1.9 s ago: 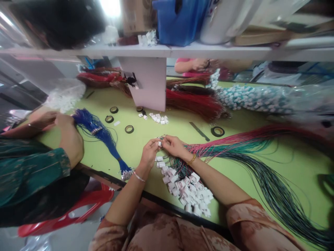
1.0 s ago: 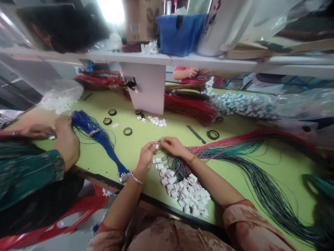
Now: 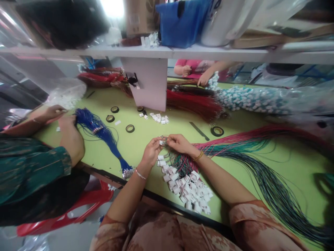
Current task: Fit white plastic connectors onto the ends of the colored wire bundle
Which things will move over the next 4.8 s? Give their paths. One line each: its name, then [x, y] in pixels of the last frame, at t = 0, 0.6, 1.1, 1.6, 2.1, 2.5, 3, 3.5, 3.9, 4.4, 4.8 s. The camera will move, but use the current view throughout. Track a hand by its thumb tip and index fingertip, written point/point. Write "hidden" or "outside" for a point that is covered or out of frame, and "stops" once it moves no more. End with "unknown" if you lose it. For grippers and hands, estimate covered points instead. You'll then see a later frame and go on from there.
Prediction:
white plastic connector: [161, 143] [161, 143] [161, 143] [162, 143] [164, 143] [171, 153] [180, 168] stops
white plastic connector: hidden hidden hidden hidden hidden hidden hidden [153, 129] [156, 138] [158, 138] [152, 136]
left hand: [162, 140]/[162, 140] [163, 141]/[163, 140] [161, 140]/[162, 140] [164, 141]/[164, 141] [165, 142]/[166, 142] [192, 174]/[192, 173] [159, 121]/[160, 119] [155, 127]/[153, 128] [155, 132]/[157, 138] [157, 135]/[157, 140] [151, 133]/[152, 135]
right hand: [168, 143]/[171, 146] [169, 145]/[171, 146] [169, 145]/[172, 146] [168, 144]/[171, 146] [168, 141]/[170, 144] [162, 143]/[163, 145] [164, 134]/[164, 134] [164, 133]/[165, 136] [162, 138]/[165, 141] [161, 139]/[163, 142] [163, 137]/[166, 140]

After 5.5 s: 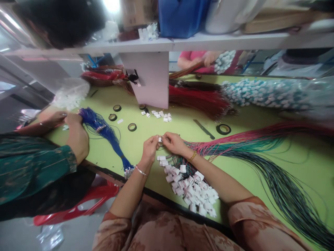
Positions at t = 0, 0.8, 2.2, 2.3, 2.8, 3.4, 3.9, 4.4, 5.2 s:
white plastic connector: [160, 139] [158, 142] [160, 140] [159, 141] [160, 150] [160, 149] [159, 142] [162, 143] hidden
left hand: [160, 135]/[162, 139] [159, 139]/[159, 141] [160, 136]/[161, 138] [161, 136]/[161, 138] [164, 146]/[164, 150] [164, 144]/[164, 147] [161, 139]/[160, 141] [163, 139]/[162, 142] [186, 169]/[186, 171]
right hand: [163, 139]/[166, 143] [171, 135]/[171, 137] [163, 141]/[165, 144] [163, 141]/[165, 144] [173, 143]/[173, 146] [170, 142]/[170, 142] [166, 142]/[167, 142] [164, 142]/[166, 144] [163, 148]/[163, 148]

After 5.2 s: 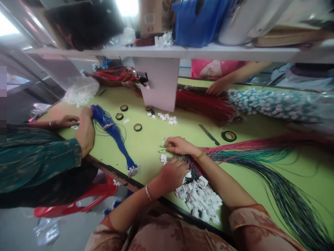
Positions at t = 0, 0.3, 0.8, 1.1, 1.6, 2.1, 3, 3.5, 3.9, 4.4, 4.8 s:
white plastic connector: hidden hidden [154, 120] [162, 135] [164, 140] [165, 143] [163, 142] [164, 142] [164, 143] stops
left hand: [190, 173]/[190, 175] [159, 128]/[161, 130] [156, 122]/[157, 120] [163, 133]/[162, 132] [166, 139]/[164, 139] [167, 143]/[165, 142] [164, 142]/[162, 141] [165, 142]/[163, 141] [168, 143]/[166, 141] [167, 144]/[166, 143] [167, 145]/[166, 144]
right hand: [168, 150]/[168, 150] [164, 144]/[165, 144] [168, 140]/[167, 141] [170, 139]/[170, 140] [168, 143]/[169, 144] [169, 140]/[169, 143] [169, 141]/[170, 143] [170, 141]/[172, 145] [168, 142]/[171, 146] [176, 137]/[176, 138] [174, 137]/[174, 137]

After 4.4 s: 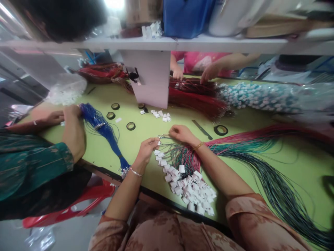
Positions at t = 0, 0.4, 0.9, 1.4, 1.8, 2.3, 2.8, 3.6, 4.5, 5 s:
white plastic connector: [142, 112] [142, 112] [142, 112] [142, 112] [142, 112] [142, 112] [142, 112] [143, 114] [157, 139] [154, 139]
left hand: [161, 142]/[160, 141] [161, 143]/[160, 141] [161, 141]/[160, 141] [159, 141]/[158, 140] [160, 141]/[158, 140] [161, 141]/[159, 141] [191, 177]/[191, 177] [144, 118]/[144, 115] [159, 137]/[157, 137] [154, 136]/[153, 136]
right hand: [170, 134]/[170, 135] [168, 134]/[168, 134] [170, 129]/[170, 130] [163, 134]/[163, 136] [166, 141]/[167, 143] [164, 144]/[165, 146] [161, 148]/[161, 147] [162, 136]/[163, 137] stops

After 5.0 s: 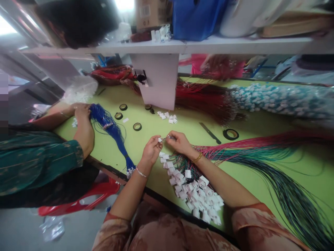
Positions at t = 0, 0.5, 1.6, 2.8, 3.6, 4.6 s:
white plastic connector: [160, 140] [162, 140] [162, 148] [166, 143] stops
left hand: [160, 137]/[159, 137] [161, 138]/[159, 137] [165, 145]/[164, 145] [167, 140]/[166, 140] stops
right hand: [167, 140]/[169, 142] [165, 141]/[170, 144] [172, 139]/[172, 141] [170, 144]/[172, 146] [173, 135]/[173, 136] [169, 143]/[172, 144]

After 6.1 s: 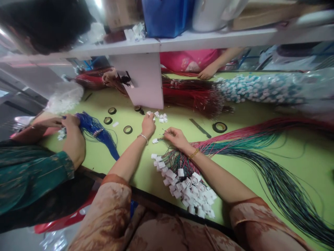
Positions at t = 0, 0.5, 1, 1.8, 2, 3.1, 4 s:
white plastic connector: [149, 114] [156, 134] [157, 138] [153, 141] [154, 143] [155, 144] [158, 145]
left hand: [153, 121]/[156, 118] [157, 133]/[156, 132] [158, 139]/[156, 136] [154, 140]/[153, 139] [155, 141]/[154, 141] [156, 142]/[154, 141] [160, 144]/[157, 143]
right hand: [163, 134]/[166, 136] [161, 135]/[164, 137] [159, 139]/[163, 141] [161, 138]/[160, 141] [162, 139]/[162, 142] [161, 139]/[160, 140] [163, 147]/[162, 148]

